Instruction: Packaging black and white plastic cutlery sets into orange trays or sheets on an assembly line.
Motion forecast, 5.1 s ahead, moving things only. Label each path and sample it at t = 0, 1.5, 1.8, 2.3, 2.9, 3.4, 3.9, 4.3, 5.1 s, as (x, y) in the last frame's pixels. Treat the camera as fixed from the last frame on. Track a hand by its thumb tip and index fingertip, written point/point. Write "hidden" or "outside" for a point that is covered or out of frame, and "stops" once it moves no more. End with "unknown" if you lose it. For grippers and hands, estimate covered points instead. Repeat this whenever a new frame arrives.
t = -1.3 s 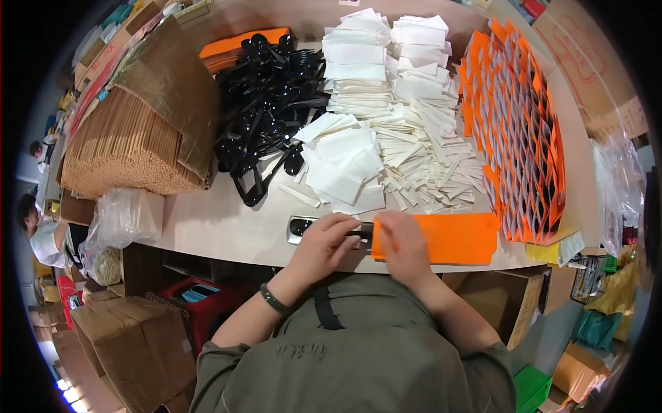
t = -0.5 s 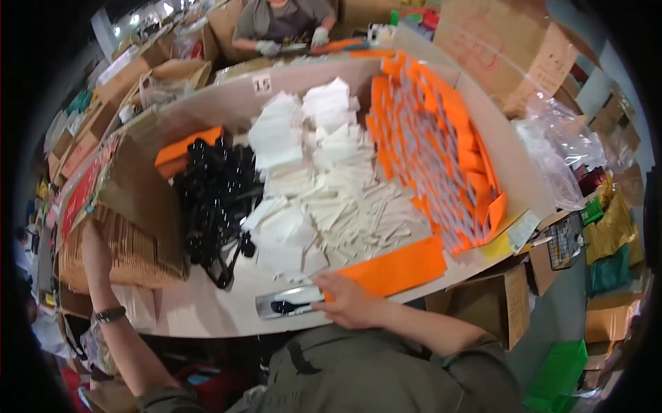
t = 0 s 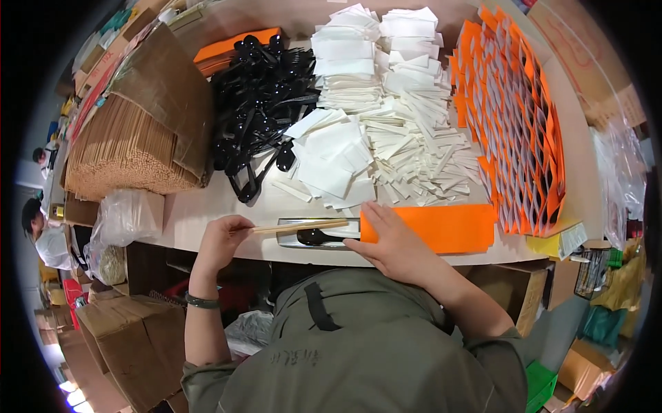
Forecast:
metal scoop tray: (319, 233) (270, 195) (315, 184) (397, 233) (322, 243) (307, 234) stops
orange paper sleeve: (428, 228) (540, 128) hidden hidden hidden hidden hidden hidden hidden
orange paper sleeve: hidden (441, 227) (441, 227) (441, 227) (406, 216) (425, 225) stops
black plastic spoon: hidden hidden hidden hidden hidden hidden (275, 165) (297, 195) (316, 234)
white napkin with toothpick packet: hidden hidden hidden hidden hidden hidden (322, 190) (298, 234) (325, 230)
left hand: (250, 233)/(253, 227) (272, 235)/(255, 216) (308, 236)/(295, 217) (362, 280)/(364, 252) (306, 267)/(305, 223) (253, 218)/(246, 201) (260, 179)/(258, 172) (268, 201)/(267, 200) (143, 130)/(141, 136)
right hand: (364, 253)/(348, 239) (540, 158)/(540, 166) (564, 98)/(559, 93) (375, 250)/(379, 227) (343, 237)/(350, 235) (411, 147)/(415, 146) (338, 193)/(339, 191) (314, 240)/(317, 237) (343, 260)/(331, 246)

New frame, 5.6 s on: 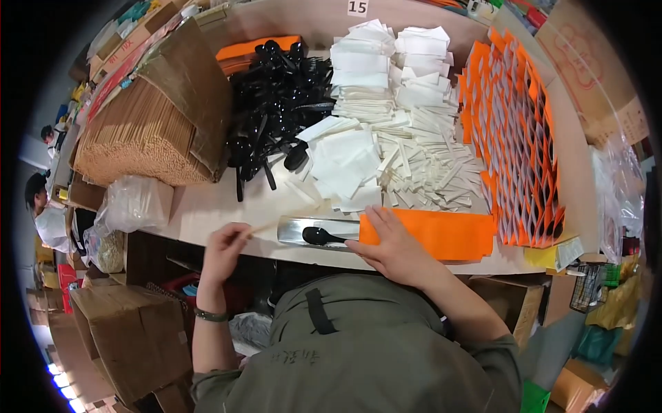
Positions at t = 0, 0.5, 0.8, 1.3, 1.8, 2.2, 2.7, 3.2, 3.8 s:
metal scoop tray: (319, 232) (330, 239) (323, 242) (342, 195) (341, 228) (339, 237) (311, 242) stops
orange paper sleeve: (428, 234) (416, 254) (417, 247) (564, 142) hidden hidden hidden hidden hidden
orange paper sleeve: hidden hidden hidden (436, 237) (436, 237) (436, 235) (422, 238) stops
black plastic spoon: hidden hidden hidden hidden hidden hidden (271, 173) (280, 179) (298, 206)
wooden chopsticks: (277, 222) (326, 225) hidden hidden hidden hidden hidden hidden hidden
white napkin with toothpick packet: hidden hidden hidden hidden hidden hidden hidden (347, 191) (310, 238)
left hand: (247, 236)/(250, 232) (320, 232)/(305, 218) (338, 268)/(327, 227) (322, 253)/(316, 234) (318, 259)/(307, 234) (312, 266)/(307, 226) (280, 227)/(274, 203) (280, 168)/(278, 157) (281, 219)/(283, 207)
right hand: (365, 255)/(350, 243) (358, 267)/(358, 241) (350, 263)/(344, 243) (504, 135)/(511, 122) (369, 246)/(386, 248) (376, 235)/(384, 236) (411, 166)/(421, 152) (356, 185)/(360, 182) (325, 244)/(328, 238)

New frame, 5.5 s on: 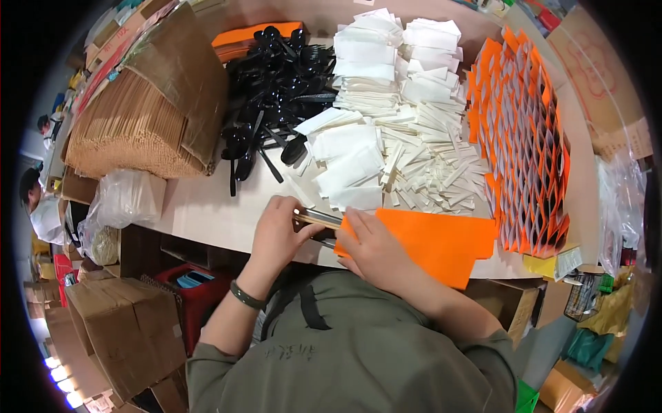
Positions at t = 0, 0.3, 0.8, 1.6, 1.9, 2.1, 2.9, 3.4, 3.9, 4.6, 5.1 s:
metal scoop tray: (323, 227) (307, 221) (332, 185) (329, 245) (310, 234) (310, 234) (310, 234) (310, 234) (310, 234) (310, 234) (316, 224)
orange paper sleeve: (412, 253) (422, 249) (591, 176) hidden hidden hidden hidden hidden hidden hidden hidden
orange paper sleeve: hidden hidden (451, 238) (435, 230) (423, 236) (423, 236) (423, 236) (423, 236) (423, 236) (423, 236) (409, 245)
black plastic spoon: (233, 170) (233, 170) (233, 170) (233, 170) (233, 170) (233, 170) (236, 203) (334, 218) (302, 236) (302, 236) (318, 230)
wooden chopsticks: hidden hidden hidden hidden hidden hidden hidden hidden hidden (276, 228) (317, 214)
left hand: (308, 227)/(297, 214) (351, 246)/(346, 218) (317, 238)/(309, 221) (312, 268)/(315, 223) (266, 216)/(257, 187) (233, 209)/(229, 190) (280, 164)/(285, 153) (308, 219)/(309, 216) (160, 112)/(157, 116) (234, 242)/(239, 233) (301, 217)/(290, 208)
right hand: (347, 260)/(341, 238) (358, 256)/(358, 235) (508, 143)/(514, 125) (357, 235)/(364, 234) (447, 143)/(453, 139) (431, 151)/(431, 148) (322, 234)/(327, 230) (346, 244)/(335, 232) (344, 259)/(335, 244) (359, 256)/(347, 241) (351, 255)/(350, 229)

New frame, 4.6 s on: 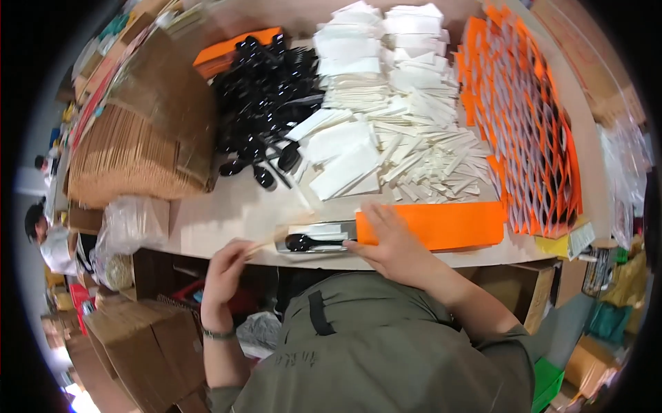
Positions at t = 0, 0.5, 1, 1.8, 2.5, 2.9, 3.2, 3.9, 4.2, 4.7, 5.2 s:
metal scoop tray: (317, 237) (319, 227) (305, 244) (338, 213) (327, 240) (312, 239) stops
orange paper sleeve: (432, 226) (413, 239) (432, 233) (570, 122) stops
black plastic spoon: (308, 243) (321, 233) hidden hidden hidden hidden hidden hidden hidden hidden hidden
black plastic spoon: hidden hidden hidden hidden hidden (264, 170) (278, 164) (274, 179) (275, 167) (321, 230) (315, 239)
black plastic spoon: hidden hidden hidden hidden hidden hidden hidden hidden (271, 176) (261, 189) (261, 189)
wooden chopsticks: (279, 235) (318, 217) hidden hidden hidden hidden hidden hidden hidden hidden hidden
white napkin with toothpick packet: hidden hidden hidden hidden hidden (345, 168) (340, 175) (316, 233) (337, 226) stops
left hand: (239, 253)/(243, 245) (302, 221)/(290, 215) (306, 243)/(304, 214) (321, 247)/(305, 224) (309, 231)/(304, 209) (244, 191)/(240, 181) (269, 154)/(256, 142) (267, 188)/(265, 180) (261, 179)/(261, 169) (288, 218)/(290, 206) (140, 130)/(138, 134)
right hand: (365, 254)/(350, 241) (356, 254)/(352, 228) (336, 253)/(335, 237) (374, 234)/(396, 232) (405, 136)/(400, 123) (406, 149)/(401, 145) (353, 178)/(348, 175) (329, 240)/(333, 235) (365, 243)/(368, 225) (362, 251)/(346, 238) (359, 257)/(344, 243)

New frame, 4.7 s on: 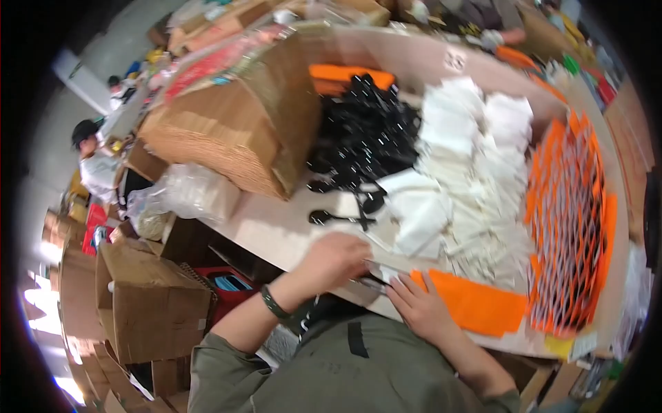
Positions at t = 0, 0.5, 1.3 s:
orange paper sleeve: (468, 304) (468, 304) (450, 309)
left hand: (353, 258)/(360, 249) (239, 117)/(235, 119) (363, 272)/(354, 258)

